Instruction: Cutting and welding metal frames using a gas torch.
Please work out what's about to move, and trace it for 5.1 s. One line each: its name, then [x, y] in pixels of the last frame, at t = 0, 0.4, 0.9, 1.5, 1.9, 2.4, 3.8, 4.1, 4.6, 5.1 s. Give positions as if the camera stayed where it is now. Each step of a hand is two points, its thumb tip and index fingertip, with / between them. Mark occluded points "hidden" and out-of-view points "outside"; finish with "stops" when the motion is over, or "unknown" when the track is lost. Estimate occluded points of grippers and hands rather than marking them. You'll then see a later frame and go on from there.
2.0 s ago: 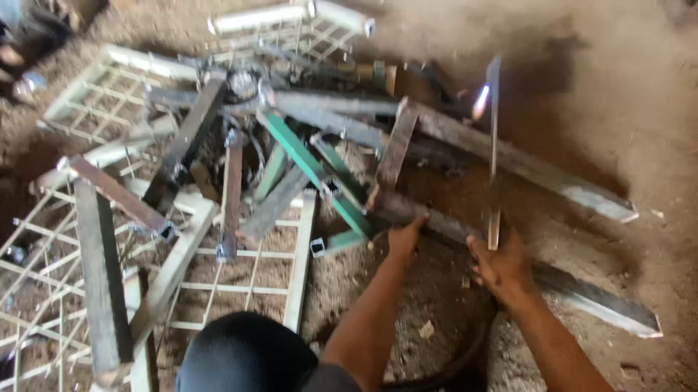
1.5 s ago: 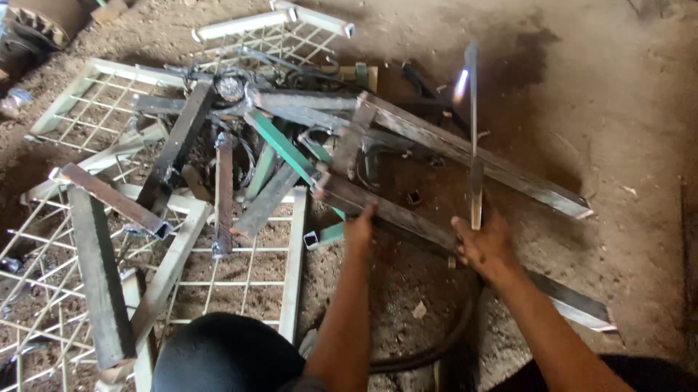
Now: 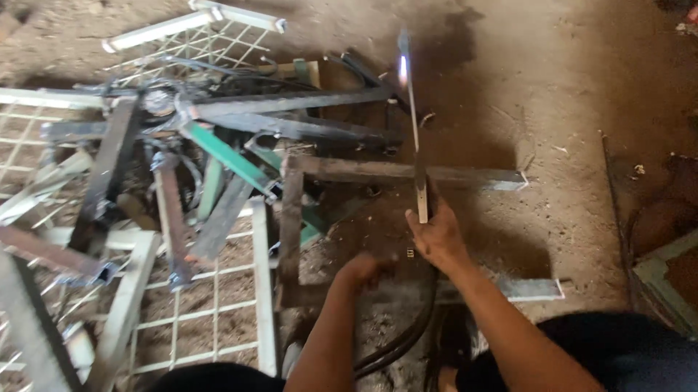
gas cutting torch with hose: [421, 180] [439, 167] [446, 166] [437, 169] [418, 182] [404, 184] [399, 193] [398, 194] [390, 195] [321, 159]
U-shaped square-tube steel frame: [395, 173] [386, 173] [402, 159] [343, 125] [364, 120] [355, 121] [362, 106] stops
left hand: [396, 259]/[390, 276] [396, 194]/[376, 208] [399, 170]/[394, 186] [411, 228]/[403, 237] [362, 281]/[370, 286] [349, 269]/[363, 276] [328, 248]/[333, 254] [334, 265]/[338, 263] [339, 258]/[347, 265] [359, 257]/[351, 256]
right hand: [408, 215]/[425, 178] [422, 197]/[443, 169] [427, 199]/[443, 185] [422, 210]/[441, 172] [414, 235]/[427, 182] [397, 230]/[413, 183] [394, 240]/[405, 194] [397, 241]/[407, 196] [391, 243]/[396, 197] [332, 218]/[336, 148]

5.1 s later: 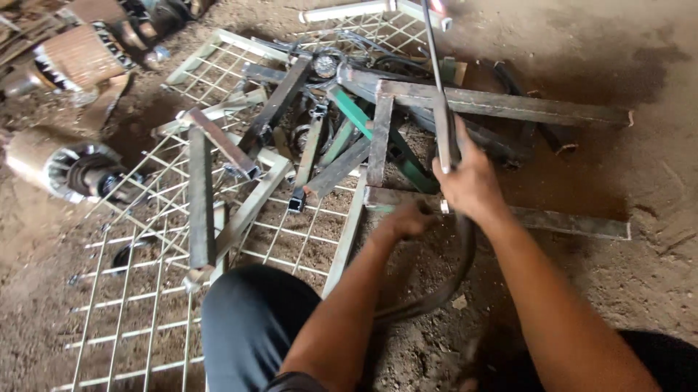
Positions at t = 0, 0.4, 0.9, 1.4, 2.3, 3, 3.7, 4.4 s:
gas cutting torch with hose: [443, 118] [402, 126] [400, 148] [391, 151] [394, 147] [396, 146] [397, 147] [392, 141]
left hand: [440, 218]/[434, 218] [417, 209]/[398, 207] [395, 137]/[392, 154] [400, 160]/[399, 161] stops
right hand: [435, 163]/[458, 114] [419, 169]/[423, 112] [397, 179]/[408, 148] [387, 184]/[406, 154] [393, 171]/[406, 151] [392, 169]/[406, 152] [393, 167]/[408, 151] [391, 164]/[404, 162]

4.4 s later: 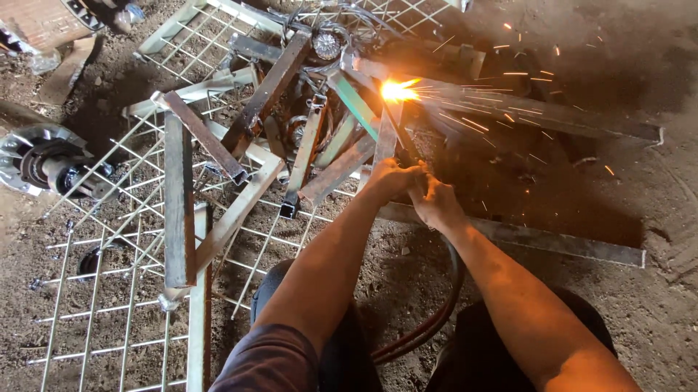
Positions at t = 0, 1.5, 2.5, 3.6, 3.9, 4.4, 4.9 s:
gas cutting torch with hose: [408, 148] [416, 149] [416, 149] [417, 150] [417, 154] stops
right hand: [407, 178]/[419, 172] [411, 181]/[427, 162] [414, 179]/[429, 164] [416, 179]/[423, 169] [420, 192]/[416, 176] [420, 193]/[418, 185] [422, 182]/[423, 187]

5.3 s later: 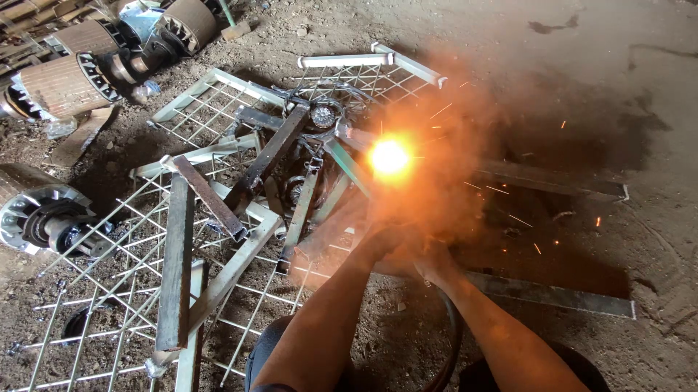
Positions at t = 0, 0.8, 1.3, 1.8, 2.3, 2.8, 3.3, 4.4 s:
left hand: [415, 223]/[412, 236] [417, 223]/[417, 221] [418, 219]/[421, 222] [415, 214]/[404, 224] [417, 222]/[414, 224] [421, 221]/[419, 225] stops
right hand: [407, 238]/[411, 241] [410, 230]/[415, 234] [412, 232]/[420, 225] [408, 239]/[419, 229] [407, 234]/[420, 219] stops

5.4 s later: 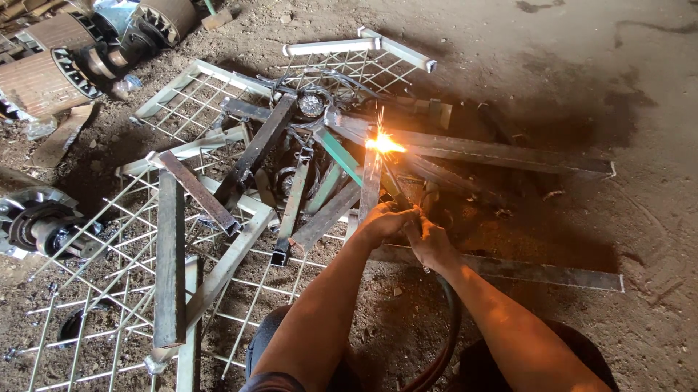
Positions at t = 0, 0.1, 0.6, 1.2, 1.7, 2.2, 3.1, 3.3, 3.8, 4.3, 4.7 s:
gas cutting torch with hose: [401, 199] [401, 201] [402, 199] [403, 200] [395, 180] [409, 188] [381, 186] [379, 197] [386, 194] [391, 192] [395, 195]
left hand: [417, 212]/[411, 212] [417, 211]/[412, 216] [416, 211]/[416, 215] [418, 210]/[406, 208] [409, 201]/[407, 199] [415, 173]/[412, 188] [376, 183]/[377, 190] [382, 191]/[385, 194] [388, 180]/[391, 185] [397, 187]/[401, 196] [396, 188]/[405, 200]
right hand: [406, 222]/[412, 222] [403, 220]/[418, 215] [406, 223]/[411, 223] [407, 221]/[409, 230] [400, 234]/[415, 191] [413, 217]/[422, 177] [383, 226]/[395, 185] [384, 230]/[391, 187] [400, 227]/[399, 179] [380, 229]/[397, 187] [387, 220]/[408, 190]

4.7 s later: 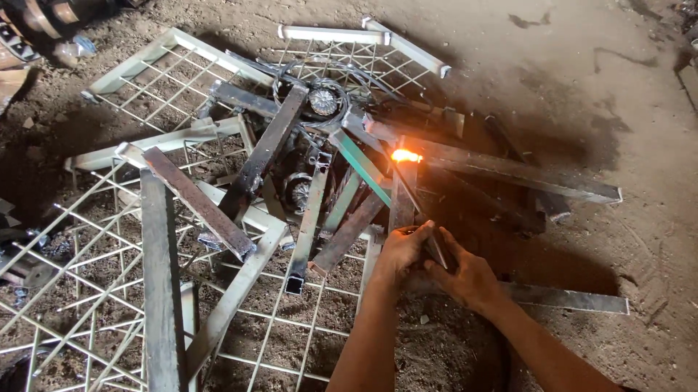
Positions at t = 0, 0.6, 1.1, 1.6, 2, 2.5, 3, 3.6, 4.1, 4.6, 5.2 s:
right hand: [428, 266]/[444, 227] [430, 258]/[448, 230] [430, 258]/[447, 229] [432, 257]/[450, 230] [434, 257]/[449, 230] [433, 257]/[448, 228] [433, 256]/[448, 228] stops

